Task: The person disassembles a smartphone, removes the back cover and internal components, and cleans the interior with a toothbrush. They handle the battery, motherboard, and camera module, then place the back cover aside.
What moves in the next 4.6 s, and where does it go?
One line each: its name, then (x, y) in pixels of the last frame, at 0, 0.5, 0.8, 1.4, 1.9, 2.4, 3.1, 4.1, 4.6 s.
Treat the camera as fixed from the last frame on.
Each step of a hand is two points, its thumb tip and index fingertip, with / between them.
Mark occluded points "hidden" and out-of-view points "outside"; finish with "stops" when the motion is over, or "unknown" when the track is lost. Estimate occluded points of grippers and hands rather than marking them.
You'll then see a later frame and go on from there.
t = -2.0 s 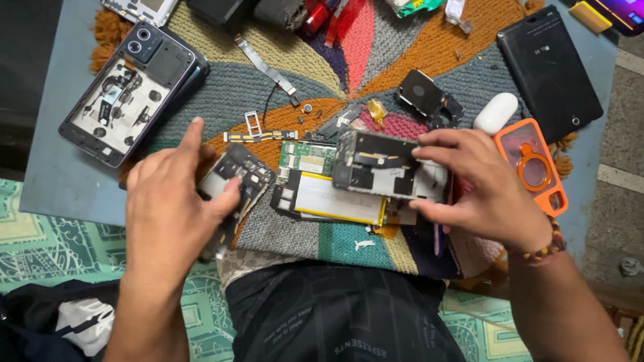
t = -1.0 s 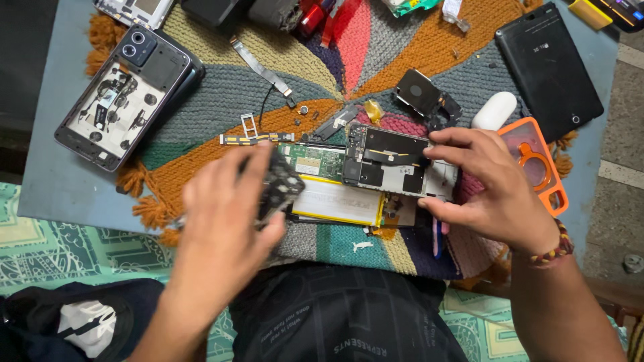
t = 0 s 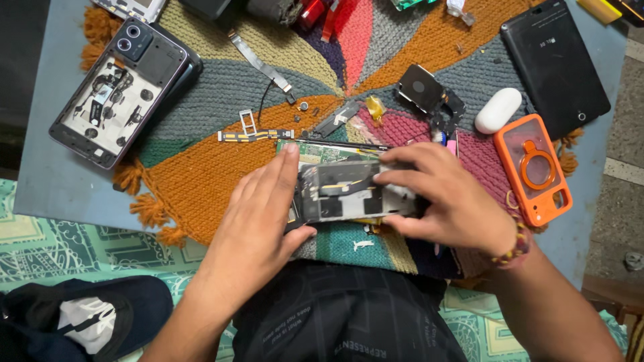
black phone chassis with circuitry: (300, 201) (302, 211) hidden hidden hidden hidden hidden (295, 215) (296, 211)
blue and pink toothbrush: (443, 222) (443, 222) (443, 222) (443, 222) (443, 222) (443, 222) (429, 197) (357, 212) (405, 193)
red screwdriver: hidden hidden hidden (470, 177) (473, 189) (487, 162) hidden (488, 178) (488, 178)
left hand: (313, 235)/(291, 146) (322, 234)/(308, 157) (327, 226)/(306, 153) stops
right hand: (391, 224)/(381, 178) (389, 216)/(388, 176) (434, 172)/(452, 145) (454, 186)/(469, 170) (455, 215)/(477, 170) (488, 172)/(491, 157) (440, 191)/(453, 175) (389, 233)/(364, 197) (399, 222)/(393, 152)

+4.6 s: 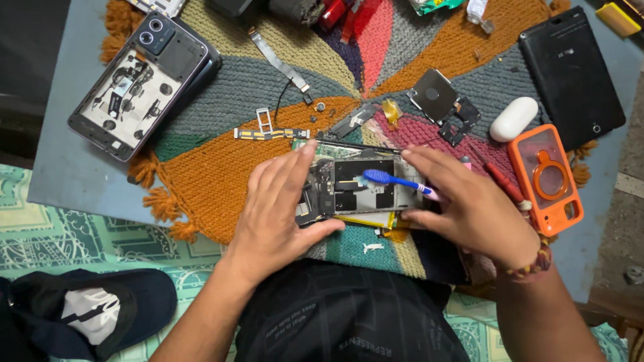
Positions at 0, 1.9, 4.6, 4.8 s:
black and silver phone midframe: (370, 187) (357, 193) (362, 212) (362, 212)
black phone chassis with circuitry: (308, 206) (341, 174) stops
blue and pink toothbrush: (423, 189) hidden (419, 1) (423, 74)
white phone screen in plastic packet: (437, 5) (437, 5) (437, 5) (151, 87)
left hand: (340, 230)/(306, 146) (328, 226)/(294, 141) (128, 145)/(71, 118) (179, 144)/(108, 67)
right hand: (408, 221)/(406, 151) outside (418, 6)/outside (428, 56)/(429, 55)

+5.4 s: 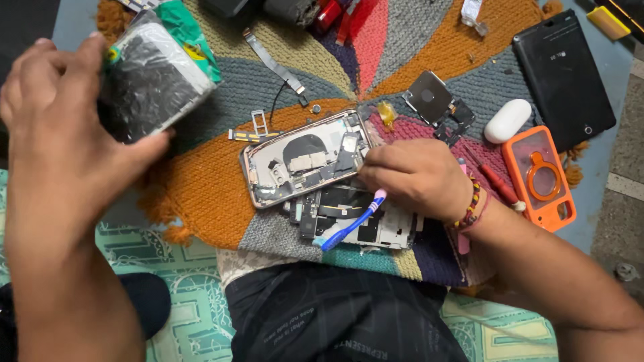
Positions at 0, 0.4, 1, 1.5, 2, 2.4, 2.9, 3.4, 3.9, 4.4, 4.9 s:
black and silver phone midframe: (360, 217) (360, 217) (360, 217) (356, 207) (356, 197) (365, 133) (399, 89) stops
black phone chassis with circuitry: (302, 207) (302, 207) (302, 207) (334, 178) (325, 177) (341, 114) (361, 59) stops
open tablet with green board and battery: (360, 199) (360, 199) (360, 199) (355, 186) (353, 185) (361, 123) (383, 95) stops
blue and pink toothbrush: (374, 203) (371, 200) (388, 198) (379, 218) (377, 207) (398, 149) (453, 166) (443, 181) (394, 234) (381, 238) (394, 262)
white phone screen in plastic packet: (146, 82) (269, 139) (299, 160) (228, 149) (209, 160) (291, 217) (335, 215) (322, 201) (236, 155) (229, 155) (229, 155)
rose gold phone housing: (307, 158) (316, 164) (328, 162) (249, 143) (232, 152) (316, 221) (350, 227) (351, 230) (353, 219) (353, 213) (353, 204)
rectangular metal phone module: (308, 161) hidden hidden hidden hidden hidden hidden hidden (352, 221) (352, 216) (366, 215)
small metal camera bracket: (277, 173) hidden hidden hidden hidden hidden hidden hidden (325, 219) stops
left hand: (158, 139)/(95, 48) (271, 190)/(246, 102) (295, 207)/(288, 118) (229, 207)/(188, 110) (217, 215)/(170, 125) (270, 269)/(273, 184) (319, 254)/(348, 182) (305, 238)/(326, 168) (263, 188)/(242, 130) (331, 240)/(337, 199) (335, 230)/(342, 221)
right hand: (367, 183)/(362, 171) (375, 186)/(355, 168) (377, 214)/(374, 167) (374, 243)/(368, 170) (366, 234)/(367, 150) (384, 174)/(403, 103) (424, 170)/(433, 130) (402, 199)/(395, 175) (386, 239)/(373, 213) (367, 230)/(369, 215) (387, 233)/(374, 224)

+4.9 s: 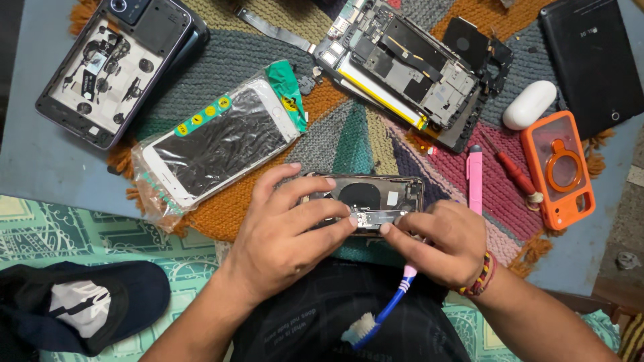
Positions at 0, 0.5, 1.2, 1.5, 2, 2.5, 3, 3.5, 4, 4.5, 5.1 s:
blue and pink toothbrush: (406, 278) (399, 273) (461, 178) (451, 164) stops
rectangular metal phone module: (376, 217) (374, 215) (358, 198) (360, 199) (360, 194) (356, 189) (352, 194) (352, 194) hidden hidden hidden
left hand: (342, 235)/(350, 226) (351, 234)/(349, 211) (338, 214)/(339, 189) (339, 213)/(340, 187) (338, 209)/(338, 186) (337, 202)/(334, 181) (300, 189)/(313, 172) (285, 183)/(299, 169) (287, 182)/(299, 170) stops
right hand: (397, 235)/(384, 228) (390, 239)/(378, 227) (454, 190)/(466, 172) (456, 181)/(469, 165) (400, 224)/(409, 192) (422, 215)/(424, 206) (412, 205)/(414, 194) (350, 233)/(347, 219) (313, 230)/(314, 217) (315, 232)/(316, 215) (341, 210)/(341, 193)

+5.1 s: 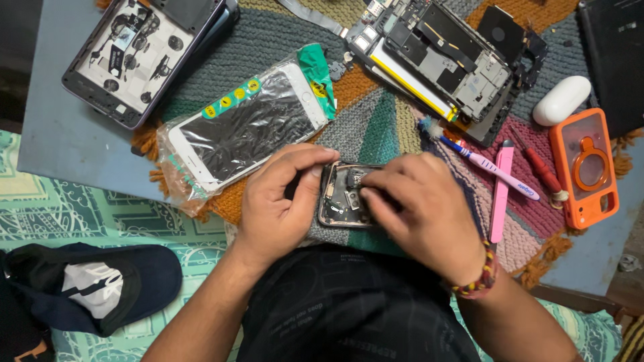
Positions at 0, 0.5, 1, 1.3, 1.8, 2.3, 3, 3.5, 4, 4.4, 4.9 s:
rectangular metal phone module: hidden (368, 185) (377, 172) stops
small metal camera bracket: (353, 199) (353, 199) (353, 199) (353, 198) (352, 200) (351, 198) (471, 157) (438, 183) (409, 201) stops
left hand: (317, 168)/(328, 155) (324, 173)/(333, 156) (328, 177)/(336, 161) (330, 180)/(337, 161) (331, 180)/(338, 162) (334, 182)/(343, 163) (338, 182)/(343, 165) (350, 194)/(352, 165) (349, 194)/(352, 165) (349, 193)/(352, 166) (340, 186)/(348, 165)
right hand: (365, 197)/(366, 180) (380, 202)/(387, 180) (387, 195)/(394, 179) (358, 204)/(358, 184) (371, 194)/(372, 179) (352, 217)/(361, 195) (481, 157)/(485, 156) (451, 186)/(451, 175) (444, 234)/(440, 207) (447, 236)/(443, 219) (437, 240)/(435, 221)

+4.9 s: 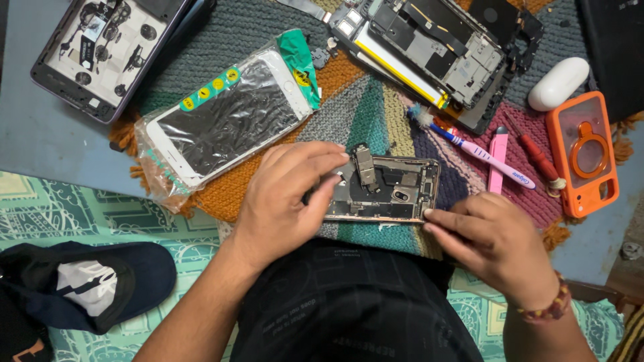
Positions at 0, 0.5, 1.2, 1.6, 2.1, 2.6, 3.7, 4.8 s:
left hand: (333, 181)/(340, 159) (336, 199)/(345, 183) (349, 230)/(338, 215) (348, 230)/(332, 218) (346, 229)/(335, 214) (340, 229)/(335, 215) (339, 226)/(335, 214) (351, 230)/(349, 209)
right hand: (432, 233)/(430, 214) (426, 229)/(428, 216) (394, 259)/(382, 231) (369, 242)/(363, 210) (357, 228)/(357, 211) (361, 227)/(362, 213) (360, 232)/(363, 222) (368, 216)/(362, 196)

